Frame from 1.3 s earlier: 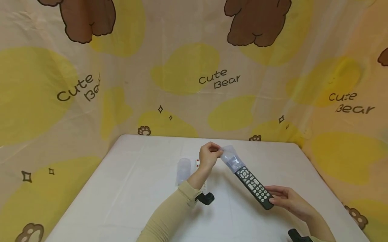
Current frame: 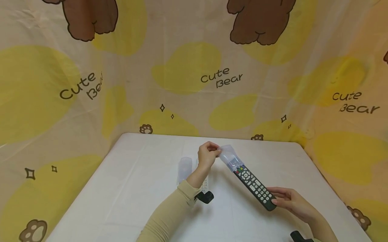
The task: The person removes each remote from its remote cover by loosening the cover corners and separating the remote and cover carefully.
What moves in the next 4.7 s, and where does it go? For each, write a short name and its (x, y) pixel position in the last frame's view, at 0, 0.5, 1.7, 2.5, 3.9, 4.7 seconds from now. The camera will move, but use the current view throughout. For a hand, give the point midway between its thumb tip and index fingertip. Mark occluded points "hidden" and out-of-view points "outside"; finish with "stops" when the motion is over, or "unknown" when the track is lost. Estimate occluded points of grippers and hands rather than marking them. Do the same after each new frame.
black remote control: (254, 187) (255, 188) (255, 187) (261, 184) (244, 179) (243, 181)
translucent remote cover: (231, 157) (230, 157) (227, 155) (223, 159) (223, 174) (223, 175)
left hand: (218, 149) (218, 150) (216, 148) (213, 151) (218, 164) (217, 165)
right hand: (267, 195) (268, 197) (271, 197) (274, 197) (248, 192) (249, 195)

